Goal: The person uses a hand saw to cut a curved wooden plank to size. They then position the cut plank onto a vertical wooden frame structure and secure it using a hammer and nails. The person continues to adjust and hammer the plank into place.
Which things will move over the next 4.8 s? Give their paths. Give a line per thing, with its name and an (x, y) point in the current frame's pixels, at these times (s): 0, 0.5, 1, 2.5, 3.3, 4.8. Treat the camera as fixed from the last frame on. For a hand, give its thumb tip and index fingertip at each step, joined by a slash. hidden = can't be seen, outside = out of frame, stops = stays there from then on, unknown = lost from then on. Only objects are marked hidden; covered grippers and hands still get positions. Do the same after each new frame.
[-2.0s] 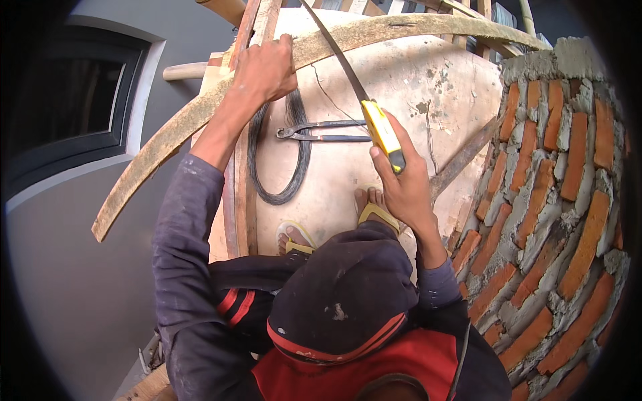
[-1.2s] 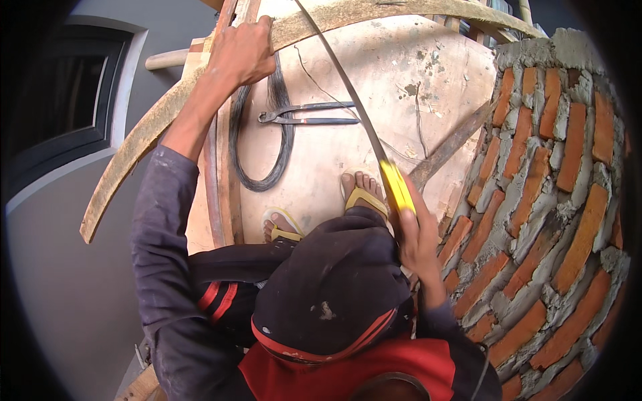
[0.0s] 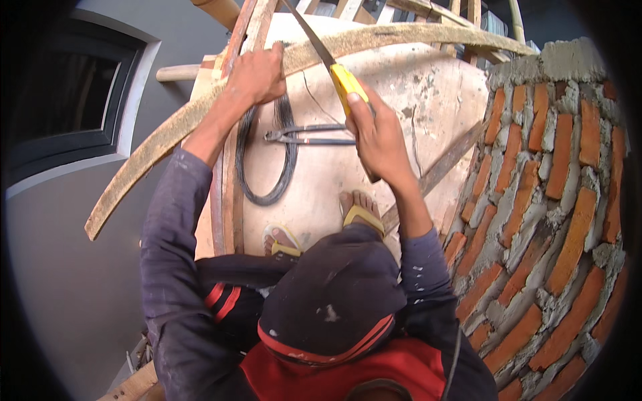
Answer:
hand saw with yellow handle: (334, 67) (381, 172) (391, 177) (367, 131) (329, 52) (361, 126)
right hand: (353, 97)/(354, 82) (390, 225)/(400, 179) (401, 236)/(412, 188) (385, 194)/(395, 148) (348, 100)/(355, 69) (379, 177)/(387, 141)

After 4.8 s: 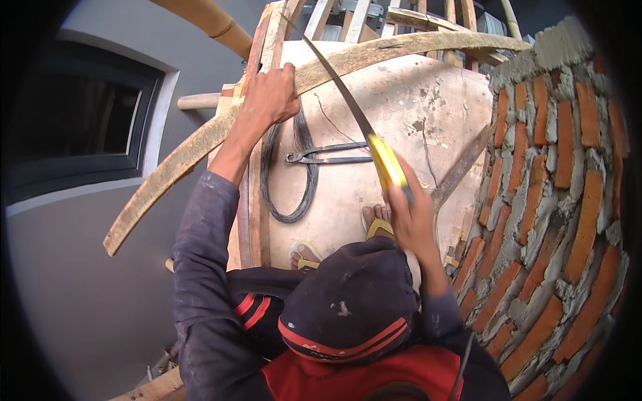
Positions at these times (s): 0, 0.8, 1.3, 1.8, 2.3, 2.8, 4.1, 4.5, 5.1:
hand saw with yellow handle: (372, 138) (354, 100) (348, 90) (354, 102) (356, 108) (362, 122) (350, 105) (379, 157) (373, 145)
long curved wooden plank: (309, 76) (305, 71) (313, 76) (314, 96) (318, 96) (316, 99) (308, 88) (301, 86) (308, 86)
left hand: (285, 90)/(286, 76) (280, 87)/(279, 69) (288, 99)/(289, 80) (296, 113)/(293, 92) (303, 111)/(290, 95) (304, 112)/(294, 94) (292, 107)/(291, 79) (288, 110)/(284, 81) (291, 107)/(285, 84)
right hand: (393, 183)/(398, 150) (381, 151)/(382, 121) (364, 137)/(370, 105) (380, 149)/(381, 120) (375, 159)/(378, 128) (387, 169)/(389, 139) (370, 149)/(372, 121) (399, 199)/(398, 169) (393, 195)/(394, 163)

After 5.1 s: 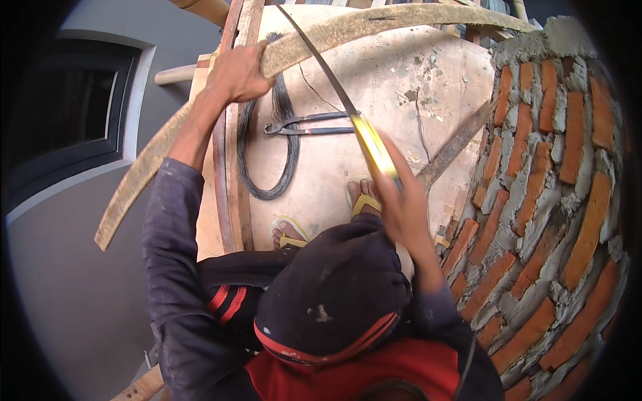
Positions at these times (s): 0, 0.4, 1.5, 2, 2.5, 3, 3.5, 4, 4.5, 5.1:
hand saw with yellow handle: (355, 117) (388, 174) (392, 173) (356, 120) (324, 74) (309, 63) (315, 60) (350, 118) (374, 141) (365, 143)
long curved wooden plank: (284, 53) (275, 48) (273, 42) (278, 51) (281, 55) (283, 61) (290, 67) (291, 66) (294, 60) (288, 64)
left hand: (265, 76)/(259, 52) (259, 71)/(251, 51) (258, 70)/(256, 41) (263, 76)/(257, 54) (260, 76)/(257, 51) (262, 83)/(258, 58) (271, 89)/(262, 71) (273, 86)/(263, 67) (271, 81)/(263, 62) (272, 81)/(260, 59)
right hand: (378, 174)/(380, 138) (406, 210)/(407, 170) (409, 207)/(408, 171) (383, 167)/(382, 130) (354, 128)/(354, 96) (332, 103)/(334, 73) (340, 109)/(341, 82) (380, 167)/(378, 133) (393, 185)/(391, 148) (385, 194)/(388, 156)

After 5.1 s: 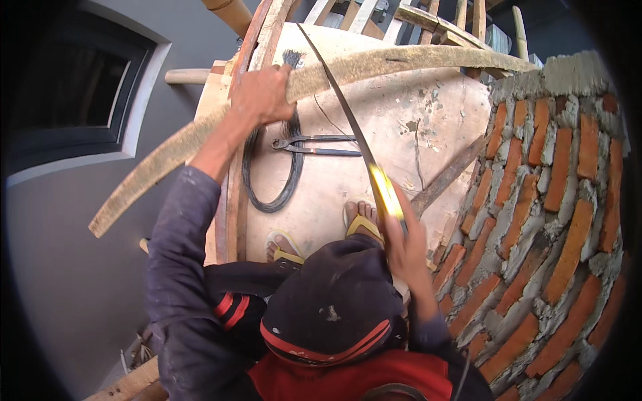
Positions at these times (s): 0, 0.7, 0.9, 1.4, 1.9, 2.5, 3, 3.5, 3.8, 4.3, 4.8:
hand saw with yellow handle: (373, 166) (335, 96) (386, 195) (371, 162) (355, 141) (362, 142) (344, 108) (342, 111) (378, 193) (393, 222) (390, 220)
long curved wooden plank: (305, 82) (301, 80) (296, 72) (285, 59) (294, 72) (305, 83) (305, 89) (304, 89) (305, 87) (303, 76) (300, 79)
left hand: (287, 97)/(278, 73) (284, 99)/(283, 68) (277, 92)/(275, 63) (270, 84)/(269, 52) (271, 96)/(276, 60) (280, 105)/(282, 73) (286, 107)/(281, 81) (285, 105)/(276, 83) (287, 104)/(279, 80) (284, 103)/(279, 74) (280, 104)/(279, 72)
right hand: (387, 215)/(392, 180) (352, 137)/(355, 111) (397, 230)/(398, 195) (385, 204)/(385, 169) (369, 191)/(373, 156) (377, 187)/(377, 159) (367, 154)/(366, 131) (360, 155)/(362, 129) (392, 222)/(393, 191) (402, 258)/(402, 227) (392, 247)/(397, 213)

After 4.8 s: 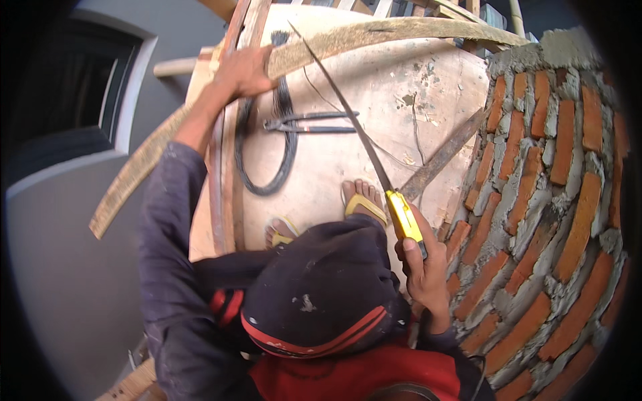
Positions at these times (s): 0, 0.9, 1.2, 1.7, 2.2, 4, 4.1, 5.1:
hand saw with yellow handle: (391, 193) (375, 140) (388, 174) (380, 175) (443, 189) (434, 196) (426, 193) (397, 167)
long curved wooden plank: (290, 57) (293, 62) (288, 55) (289, 53) (304, 84) (293, 65) stops
left hand: (270, 83)/(268, 52) (286, 86)/(265, 59) (277, 77)/(258, 53) (280, 77)/(260, 54) (292, 106)/(281, 84) (266, 88)/(275, 95) (267, 88)/(273, 95) (288, 69)/(284, 84)
right hand: (395, 222)/(398, 187) (393, 194)/(396, 157) (404, 221)/(405, 184) (397, 228)/(403, 183) (425, 231)/(443, 208) (433, 238)/(444, 209) (430, 237)/(438, 206) (409, 213)/(412, 184)

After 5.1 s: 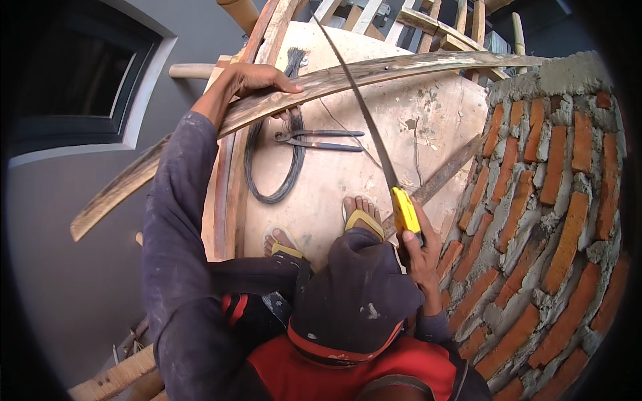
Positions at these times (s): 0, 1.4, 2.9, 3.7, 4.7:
hand saw with yellow handle: (396, 189) (396, 210) (374, 150) (381, 168) (385, 186)
left hand: (303, 91)/(296, 104) (288, 95)/(277, 74) (321, 94)/(278, 92) (314, 104)/(282, 87) (311, 98)/(280, 75)
right hand: (404, 233)/(409, 206) (411, 247)/(412, 218) (393, 183)/(390, 158) (396, 204)/(397, 178) (395, 215)/(397, 186)

